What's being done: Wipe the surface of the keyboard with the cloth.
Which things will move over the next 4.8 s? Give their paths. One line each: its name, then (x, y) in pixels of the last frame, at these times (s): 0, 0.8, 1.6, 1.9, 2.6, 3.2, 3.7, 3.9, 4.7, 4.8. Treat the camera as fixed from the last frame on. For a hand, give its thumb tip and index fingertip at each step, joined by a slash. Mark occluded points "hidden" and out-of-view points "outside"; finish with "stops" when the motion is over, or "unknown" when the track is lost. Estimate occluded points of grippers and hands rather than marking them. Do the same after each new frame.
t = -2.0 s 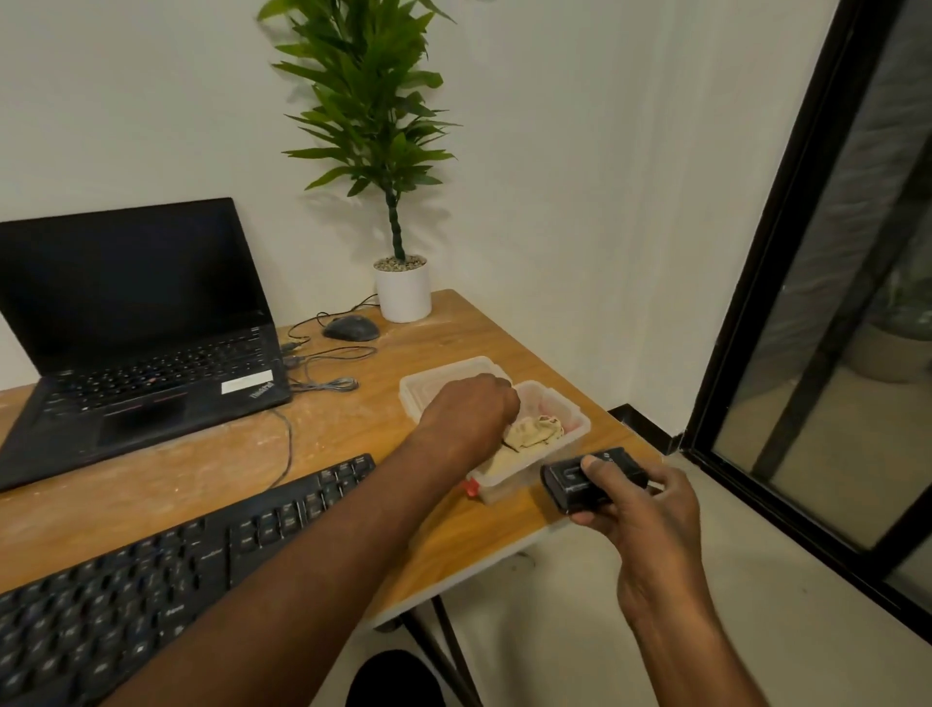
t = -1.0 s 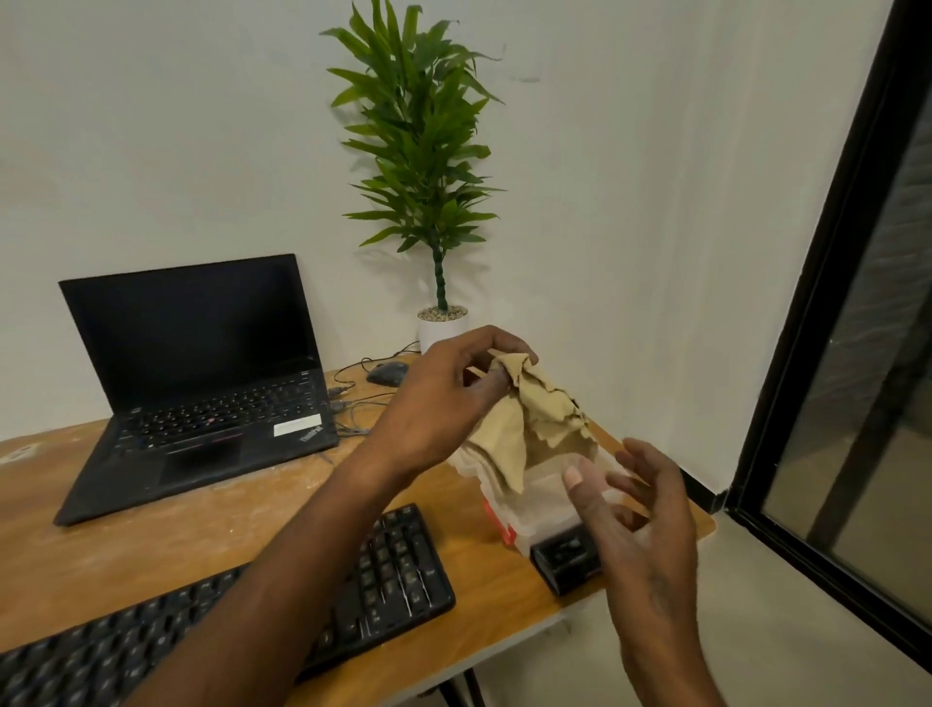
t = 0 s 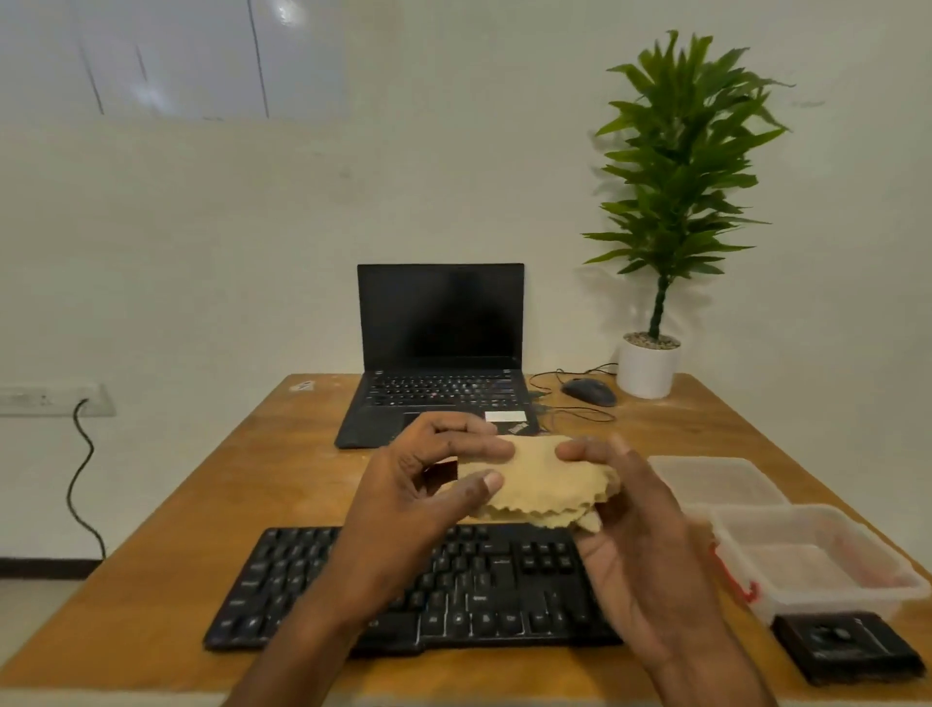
yellow cleaning cloth: (536, 481) (369, 472) (289, 536) (292, 541) (309, 557) (304, 557) (313, 575) (242, 572) (260, 616) (256, 613)
left hand: (496, 477)/(508, 456) (286, 601)/(263, 474) (251, 667)/(260, 496) (252, 665)/(255, 494) (252, 664)/(257, 493) (251, 669)/(259, 497) stops
right hand: (606, 437)/(560, 450) (350, 482)/(352, 463) (315, 520)/(288, 513) (321, 533)/(292, 524) (343, 545)/(296, 535) (334, 549)/(288, 541) (346, 572)/(291, 554) (263, 570)/(219, 562) (292, 610)/(246, 592) (287, 606)/(243, 586)

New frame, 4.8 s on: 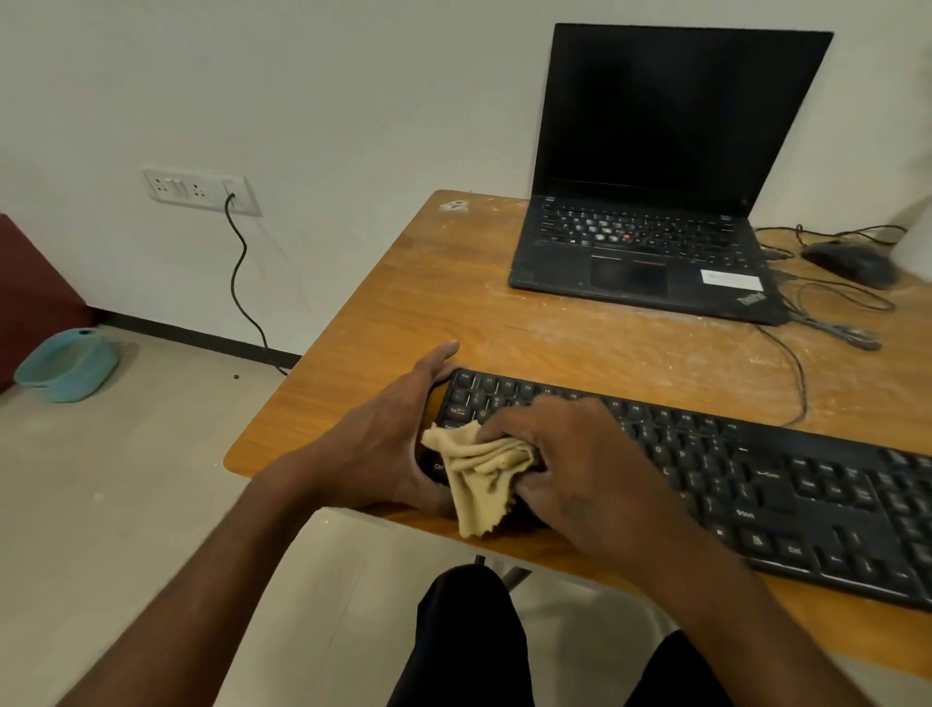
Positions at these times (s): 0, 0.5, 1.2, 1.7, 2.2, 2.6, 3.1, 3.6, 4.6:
yellow cleaning cloth: (478, 471) (494, 492) (441, 478) (457, 416) (495, 404) (565, 407) (568, 415) (593, 424) (654, 432)
left hand: (464, 513)/(458, 340) (468, 520)/(465, 344) (472, 519)/(468, 353) (467, 517)/(482, 367) (471, 525)/(479, 340) (471, 525)/(476, 336) (476, 529)/(482, 341) stops
right hand: (510, 470)/(462, 439) (526, 497)/(482, 465) (443, 484)/(418, 445) (490, 415)/(444, 393) (528, 388)/(483, 375) (596, 392)/(554, 376) (603, 404)/(556, 378) (635, 412)/(581, 386) (676, 426)/(642, 393)

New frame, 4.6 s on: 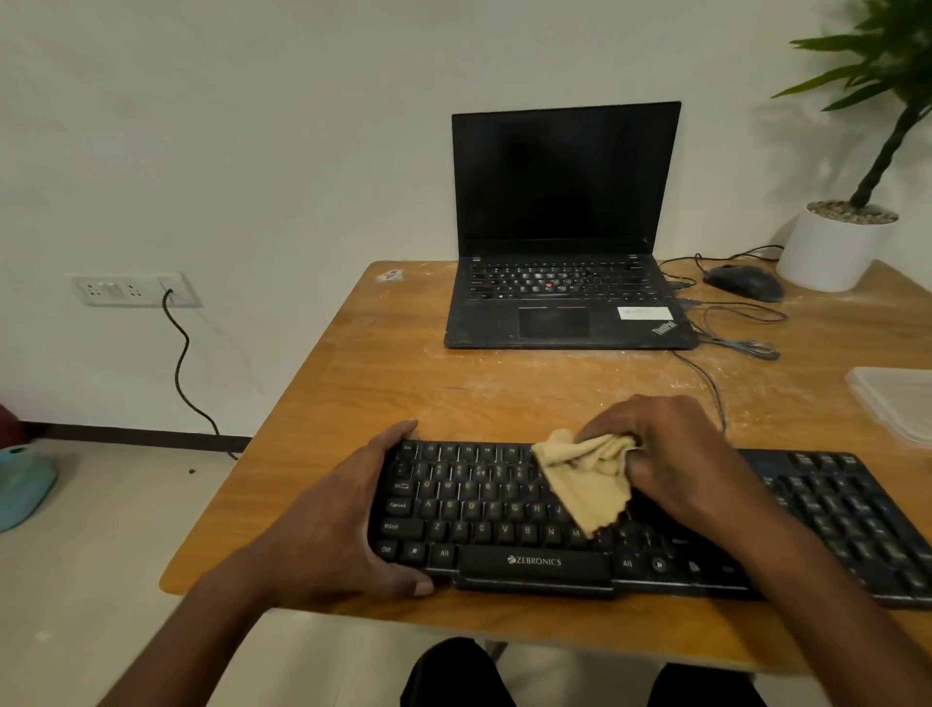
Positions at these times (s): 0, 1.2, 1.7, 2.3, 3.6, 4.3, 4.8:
yellow cleaning cloth: (587, 475) (542, 492) (488, 486) (480, 481) (396, 506) (405, 523) (391, 544)
left hand: (428, 602)/(417, 418) (428, 607)/(419, 418) (429, 610)/(415, 412) (429, 604)/(400, 400) (433, 605)/(416, 412) (430, 606)/(406, 403) (426, 576)/(406, 413)
right hand: (607, 465)/(568, 440) (578, 485)/(525, 459) (509, 474)/(471, 448) (507, 468)/(467, 443) (406, 493)/(379, 487) (431, 519)/(384, 493) (409, 540)/(359, 495)

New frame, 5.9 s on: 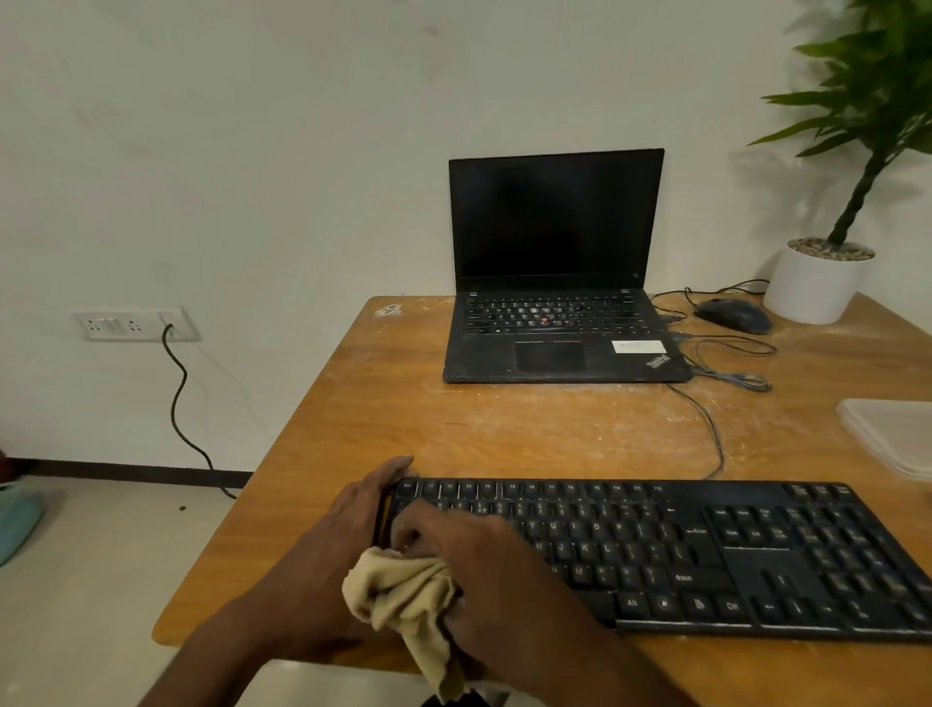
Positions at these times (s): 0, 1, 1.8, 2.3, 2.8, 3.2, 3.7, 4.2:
yellow cleaning cloth: (406, 605) (394, 564) (478, 520) (511, 518) (537, 497) (491, 499) (501, 502) (552, 491)
left hand: (412, 587)/(408, 468) (434, 650)/(421, 465) (430, 644)/(407, 442) (427, 648)/(409, 448) (430, 649)/(426, 462) (430, 649)/(446, 474) (437, 645)/(435, 456) (435, 640)/(432, 461)
right hand: (423, 589)/(392, 543) (419, 548)/(377, 518) (497, 494)/(454, 483) (534, 496)/(494, 477) (551, 494)/(530, 475) (505, 489)/(464, 466) (514, 489)/(476, 472) (568, 481)/(528, 466)

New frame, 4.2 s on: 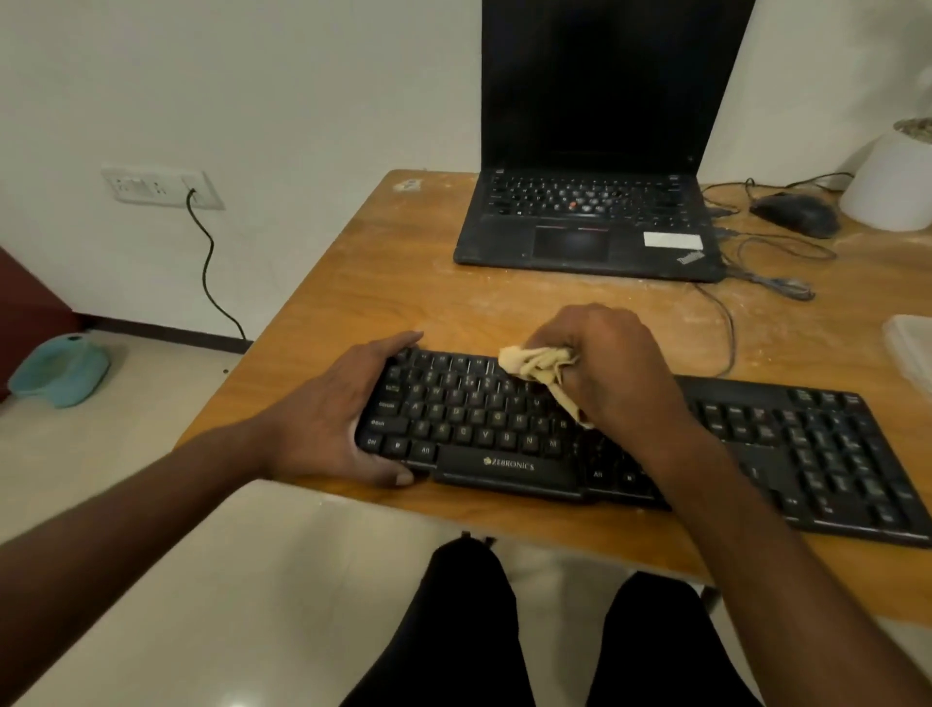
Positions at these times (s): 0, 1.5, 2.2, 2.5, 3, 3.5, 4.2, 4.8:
yellow cleaning cloth: (542, 372) (552, 386) (517, 400) (482, 405) (481, 406) (450, 408) (534, 434) (517, 426)
left hand: (411, 485)/(424, 331) (406, 483)/(418, 332) (409, 485)/(421, 331) (411, 492)/(419, 328) (415, 491)/(421, 328) (417, 490)/(420, 324) (419, 484)/(413, 314) (424, 481)/(414, 312)
right hand: (559, 364)/(520, 345) (587, 383)/(538, 350) (546, 398)/(502, 364) (521, 408)/(486, 389) (505, 405)/(470, 380) (468, 408)/(436, 375) (558, 425)/(524, 399) (539, 411)/(504, 386)

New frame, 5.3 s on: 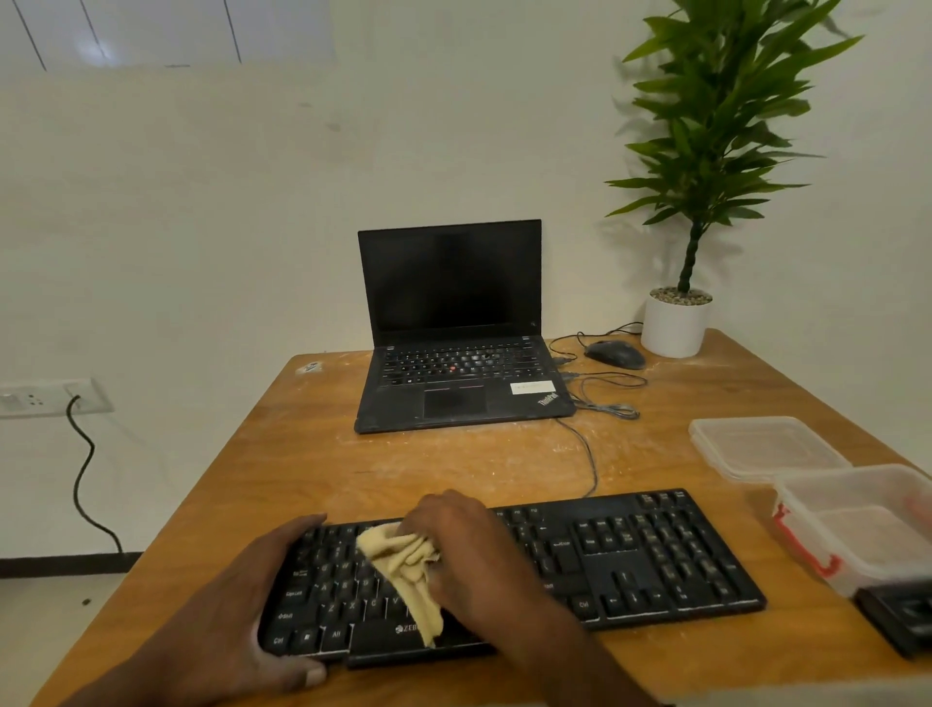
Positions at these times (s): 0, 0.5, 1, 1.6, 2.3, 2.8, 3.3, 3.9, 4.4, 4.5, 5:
yellow cleaning cloth: (405, 568) (406, 591) (412, 604) (347, 636) (390, 648) (406, 626) (413, 621) (442, 642) (437, 670) (500, 657) (486, 651)
left hand: (329, 674)/(317, 496) (330, 669)/(317, 495) (333, 670)/(318, 497) (337, 666)/(319, 495) (332, 675)/(317, 495) (330, 675)/(318, 495) (336, 675)/(333, 497) (331, 684)/(336, 497) (331, 686)/(338, 502) stops
right hand: (421, 553)/(387, 522) (420, 581)/(386, 554) (419, 595)/(388, 570) (358, 613)/(335, 590) (394, 640)/(372, 605) (405, 619)/(388, 581) (417, 654)/(397, 600) (453, 693)/(418, 626) (475, 654)/(436, 615) (540, 645)/(502, 608) (525, 646)/(485, 599)

